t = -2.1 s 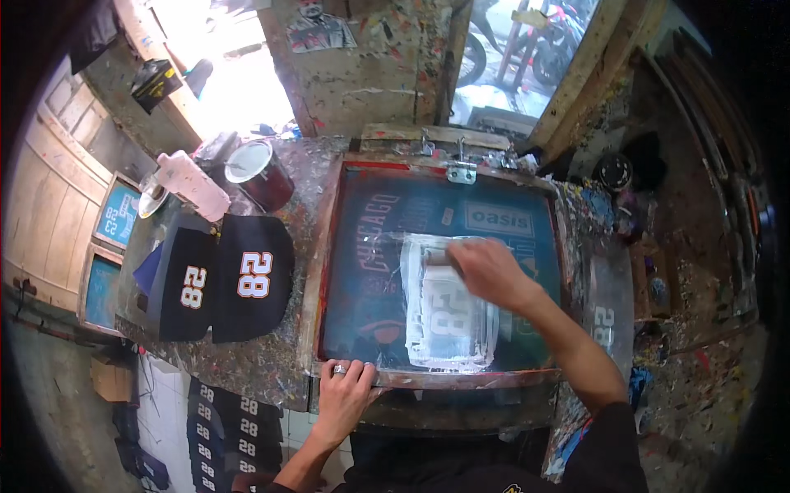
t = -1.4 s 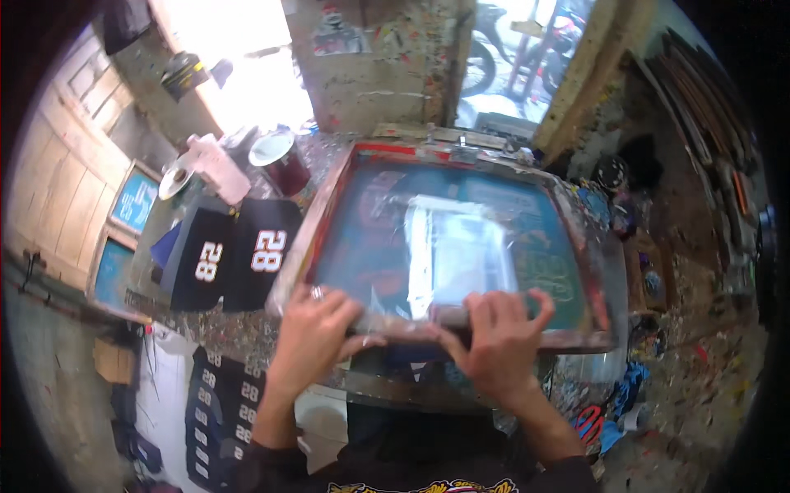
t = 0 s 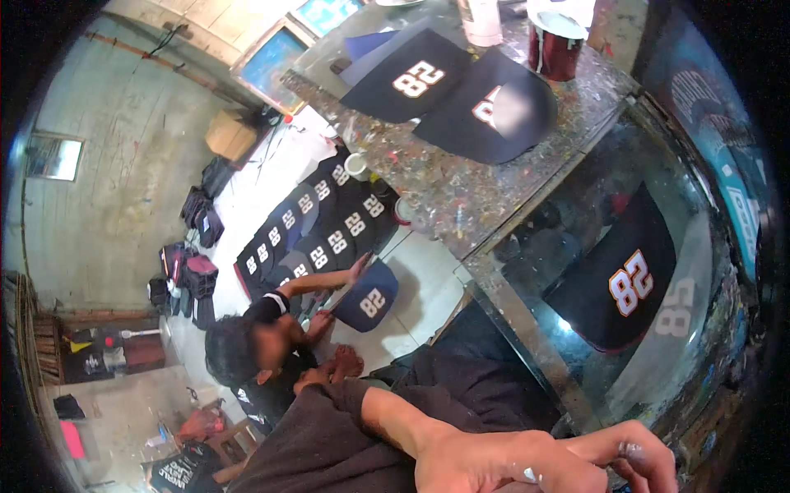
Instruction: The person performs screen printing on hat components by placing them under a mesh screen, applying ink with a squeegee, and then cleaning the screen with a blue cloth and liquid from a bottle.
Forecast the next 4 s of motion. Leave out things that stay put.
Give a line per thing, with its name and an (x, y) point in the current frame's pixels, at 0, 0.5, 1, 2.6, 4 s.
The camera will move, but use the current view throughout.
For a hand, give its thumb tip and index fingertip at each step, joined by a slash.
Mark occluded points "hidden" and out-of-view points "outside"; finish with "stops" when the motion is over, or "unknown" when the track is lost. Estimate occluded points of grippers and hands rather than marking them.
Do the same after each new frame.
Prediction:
black hat panel with 28: (623, 277) (623, 277) (635, 277) (642, 284) hidden
left hand: outside (609, 396)/(607, 393) (561, 310)/(587, 288) (571, 330)/(594, 296) (537, 293)/(548, 265)

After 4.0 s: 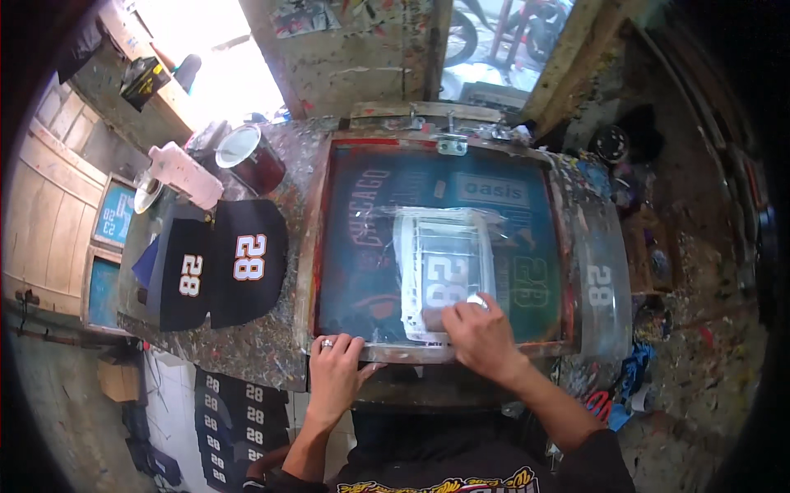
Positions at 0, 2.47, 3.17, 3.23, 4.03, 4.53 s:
wooden screen printing frame with teal mesh: (444, 246) hidden hidden (481, 72) (441, 242) (444, 239)
small squeegee: (442, 318) hidden hidden hidden (432, 312) (446, 211)
translucent film with number 28: (601, 283) (601, 283) (601, 283) (477, 281) (614, 281) (614, 281)
left hand: (376, 365)/(361, 343) (404, 351)/(408, 314) (406, 356)/(407, 321) (426, 354)/(422, 319) (382, 360)/(367, 342) (380, 366)/(366, 341)

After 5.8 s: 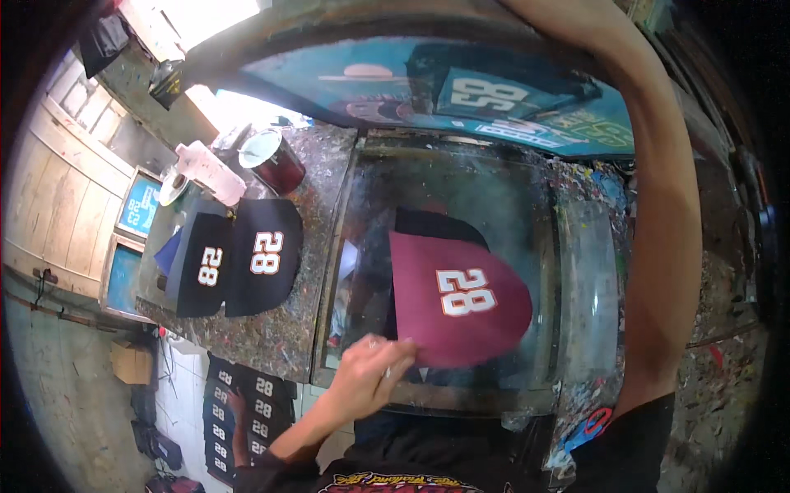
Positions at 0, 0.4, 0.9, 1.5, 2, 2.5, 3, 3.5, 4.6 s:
wooden screen printing frame with teal mesh: (451, 89) (448, 86) (440, 84) (451, 81) (453, 80) (455, 80) (449, 226) (442, 252) (415, 93)
small squeegee: hidden hidden hidden hidden hidden hidden (444, 256) (443, 236) outside
translucent film with number 28: (590, 290) (590, 290) (506, 299) (472, 291) stops
maroon hat panel with 28: (460, 296) (295, 434) (220, 378) stops
black hat panel with 28: (438, 228) (438, 228) (438, 228) (439, 290) (441, 293) (436, 303) (436, 303) hidden (430, 289)
left hand: (410, 363)/(409, 344) (240, 448)/(236, 436) (482, 374)/(480, 349) (401, 366)/(407, 329) (398, 367)/(406, 330) (413, 368)/(415, 329) (323, 287)/(317, 248) (373, 368)/(363, 345) (382, 348)/(386, 336)
right hand: outside/(502, 6) outside outside outside unknown

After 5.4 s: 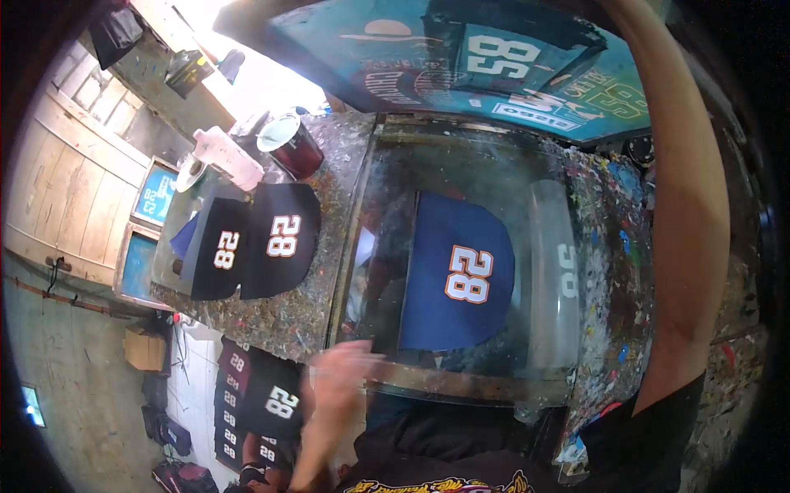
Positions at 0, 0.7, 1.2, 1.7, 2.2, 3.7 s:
wooden screen printing frame with teal mesh: (469, 64) (477, 54) (475, 56) (473, 58) (465, 203) (467, 212)
small squeegee: hidden hidden hidden hidden (463, 221) (473, 286)
navy hat panel with 28: (462, 274) (461, 279) (458, 282) (454, 291) stops
left hand: (371, 379)/(373, 358) (417, 347)/(426, 313) (415, 346)/(424, 313) (421, 345)/(425, 311) (345, 271)/(332, 236) (374, 309)/(352, 278)

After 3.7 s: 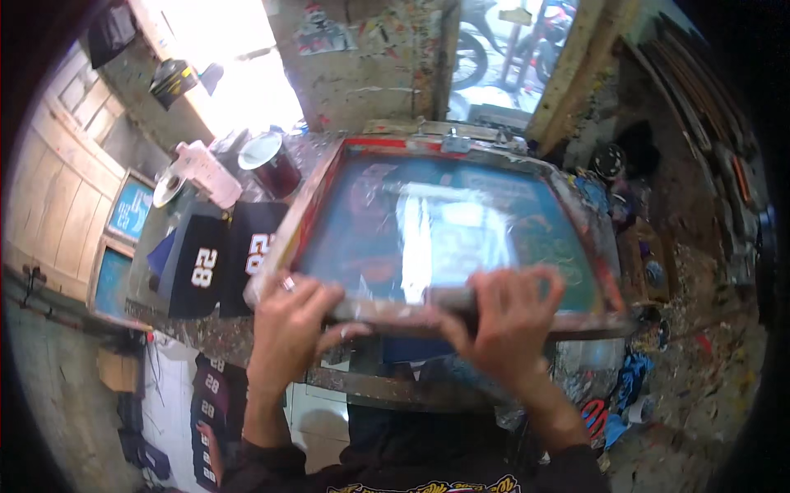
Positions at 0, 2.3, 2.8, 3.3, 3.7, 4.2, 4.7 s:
wooden screen printing frame with teal mesh: (444, 232) hidden hidden hidden (470, 188) (441, 252) (440, 257)
small squeegee: (452, 299) hidden hidden hidden hidden (443, 286) (434, 325)
translucent film with number 28: (592, 357) (592, 357) (592, 357) (465, 286) (596, 295) stops
left hand: (359, 325)/(337, 296) (400, 358)/(403, 323) (399, 357)/(402, 321) (430, 366)/(430, 331) (379, 273)/(365, 220) (374, 364)/(366, 345) (369, 368)/(364, 346)

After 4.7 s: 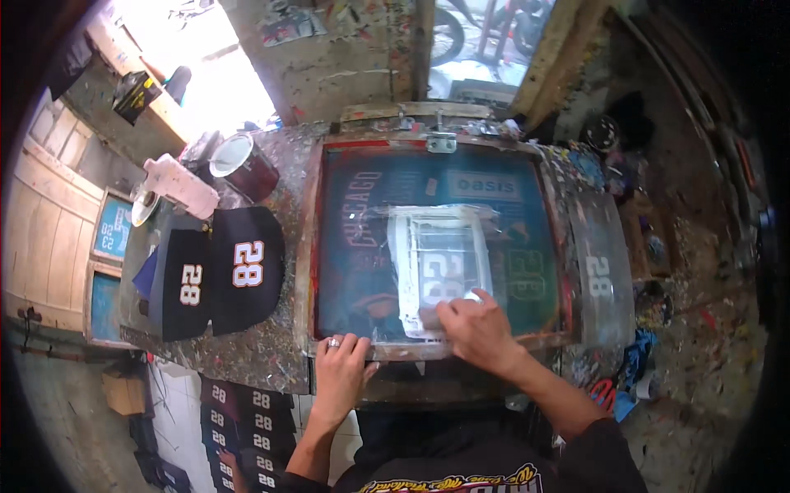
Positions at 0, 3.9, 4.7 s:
wooden screen printing frame with teal mesh: (438, 244) (439, 68) (455, 228)
small squeegee: (437, 317) hidden (437, 272)
black hat panel with 28: hidden (436, 275) (434, 353)
left hand: (374, 366)/(366, 345) (401, 354)/(399, 315) (345, 330)/(330, 309)
right hand: (449, 321)/(444, 310) outside (425, 283)/(453, 261)

